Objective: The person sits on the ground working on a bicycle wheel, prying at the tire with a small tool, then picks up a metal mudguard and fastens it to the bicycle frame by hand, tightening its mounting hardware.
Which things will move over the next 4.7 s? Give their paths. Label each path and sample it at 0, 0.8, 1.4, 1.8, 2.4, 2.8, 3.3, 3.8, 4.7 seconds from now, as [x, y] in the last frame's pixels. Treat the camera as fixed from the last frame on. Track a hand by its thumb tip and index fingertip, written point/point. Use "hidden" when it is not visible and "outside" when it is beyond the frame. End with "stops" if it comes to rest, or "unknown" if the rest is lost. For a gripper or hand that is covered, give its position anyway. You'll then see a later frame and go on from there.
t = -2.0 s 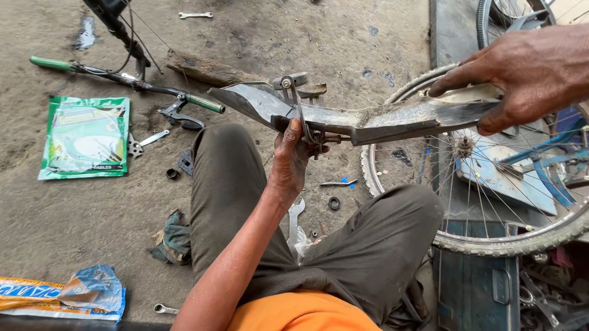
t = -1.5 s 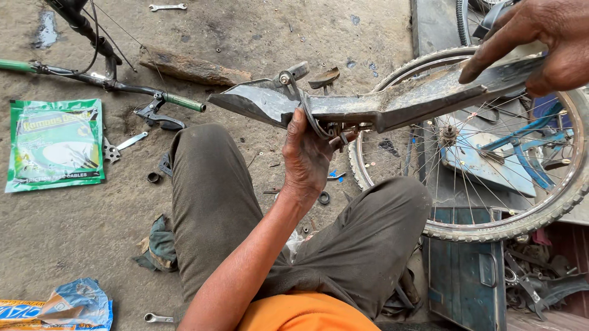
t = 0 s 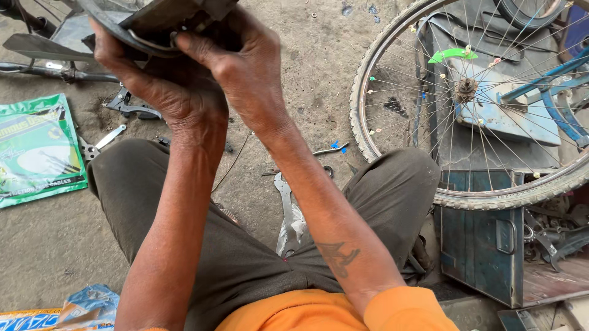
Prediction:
black and grey mudguard with attached brake caliper: [175, 18] [270, 22] [282, 13] outside [292, 7] [289, 12] [299, 18] [295, 21] [292, 21]
small metal mounting nut: hidden [274, 47] [276, 46] [280, 34] [286, 38] [282, 39] [288, 46] [277, 41] [282, 46]
left hand: [103, 54]/[140, 9] [202, 36]/[225, 31] [209, 28]/[229, 26] [209, 27]/[235, 1] [226, 23]/[247, 9] [224, 26]/[242, 14] [223, 28]/[245, 12] [218, 28]/[242, 12] [223, 32]/[240, 15]
right hand: [186, 44]/[193, 22] [284, 38]/[277, 44] [306, 17]/[302, 23] [306, 13]/[308, 8] [287, 37]/[290, 41] [276, 42]/[277, 37] [267, 53]/[275, 41] [278, 45]/[276, 46] [286, 46]/[280, 49]

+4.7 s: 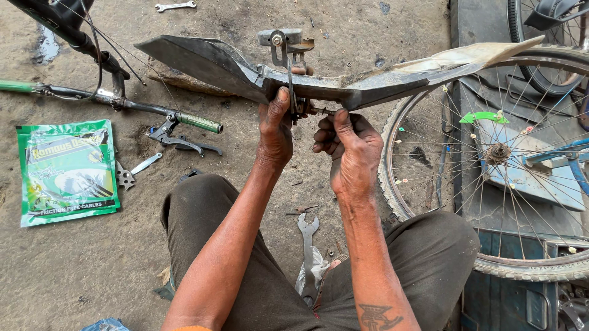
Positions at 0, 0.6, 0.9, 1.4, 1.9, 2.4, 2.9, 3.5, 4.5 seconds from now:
black and grey mudguard with attached brake caliper: [348, 90] [344, 93] [343, 92] [343, 91] [347, 94] [359, 101] [362, 95] [358, 63] [354, 76]
left hand: [283, 95]/[296, 77] [292, 99]/[293, 80] [291, 98]/[295, 76] [291, 97]/[295, 74] [284, 99]/[299, 76] [275, 94]/[312, 77] [282, 96]/[304, 65] [261, 89]/[266, 72] [275, 98]/[265, 67]
right hand: [342, 115]/[334, 115] [348, 119]/[338, 115] [346, 118]/[337, 113] [341, 121]/[337, 112] [317, 118]/[320, 112] [389, 135]/[380, 126] [477, 80]/[440, 92] [424, 66]/[443, 67] [409, 90]/[408, 109]

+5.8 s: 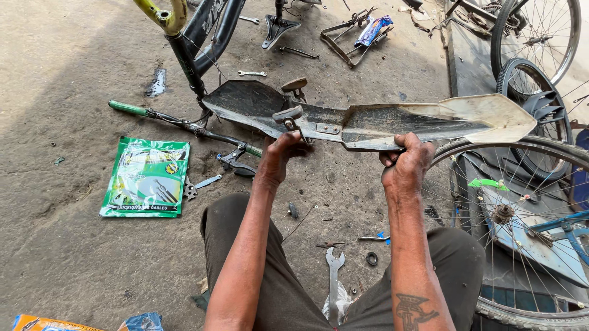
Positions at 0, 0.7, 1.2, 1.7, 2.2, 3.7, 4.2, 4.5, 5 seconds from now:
black and grey mudguard with attached brake caliper: [368, 123] [330, 103] [191, 105] [20, 126] [51, 107] [135, 26] [146, 20] [149, 20] [149, 26]
left hand: [295, 133]/[306, 135] [264, 120]/[262, 117] [125, 161]/[131, 152] outside outside/[23, 152] [85, 63]/[84, 66] [115, 73]/[96, 75] [124, 70]/[110, 73] [127, 64]/[127, 65]
right hand: [401, 137]/[413, 144] [356, 112]/[364, 122] [232, 55]/[236, 62] outside outside outside outside outside outside

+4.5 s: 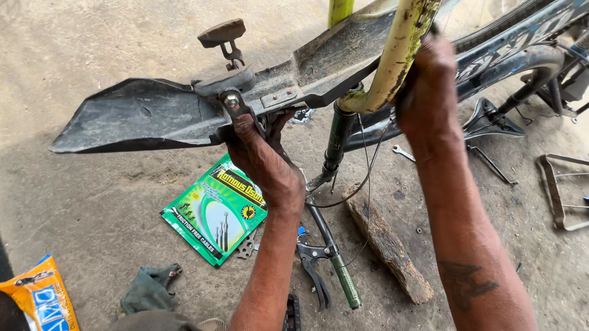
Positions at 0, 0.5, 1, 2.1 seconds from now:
black and grey mudguard with attached brake caliper: [318, 66] [314, 72] [322, 63] [324, 83]
left hand: [240, 118]/[236, 102] [249, 112]/[258, 103] [280, 102]/[286, 97] [304, 107]/[304, 109]
right hand: [444, 19]/[426, 22] [418, 44]/[398, 40] [450, 15]/[420, 30] [443, 40]/[407, 42]

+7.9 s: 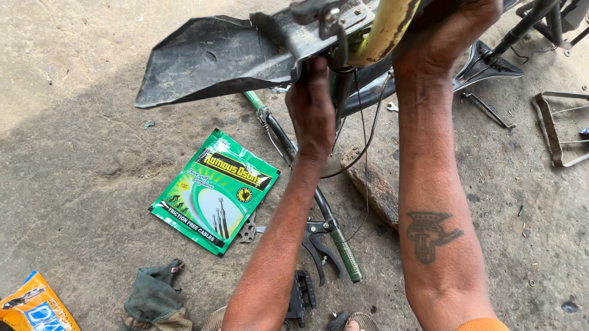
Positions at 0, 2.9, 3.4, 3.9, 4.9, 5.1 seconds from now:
black and grey mudguard with attached brake caliper: [322, 28] hidden hidden [217, 66] [219, 49] [221, 48]
right hand: outside/[450, 1] [429, 197]/[428, 192] [424, 198]/[422, 197] [398, 123]/[391, 121] [353, 50]/[346, 65] [352, 53]/[347, 71]

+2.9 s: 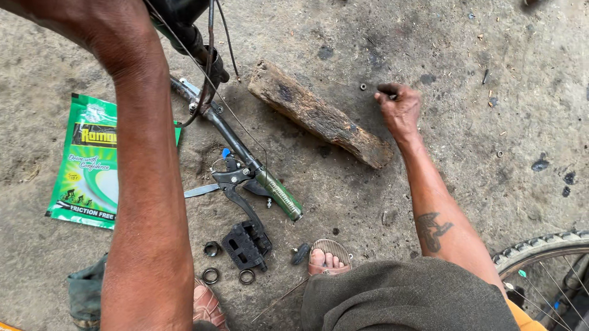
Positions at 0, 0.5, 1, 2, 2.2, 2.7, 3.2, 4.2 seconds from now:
right hand: [375, 88]/[374, 82] [372, 90]/[370, 89] outside outside outside outside outside outside

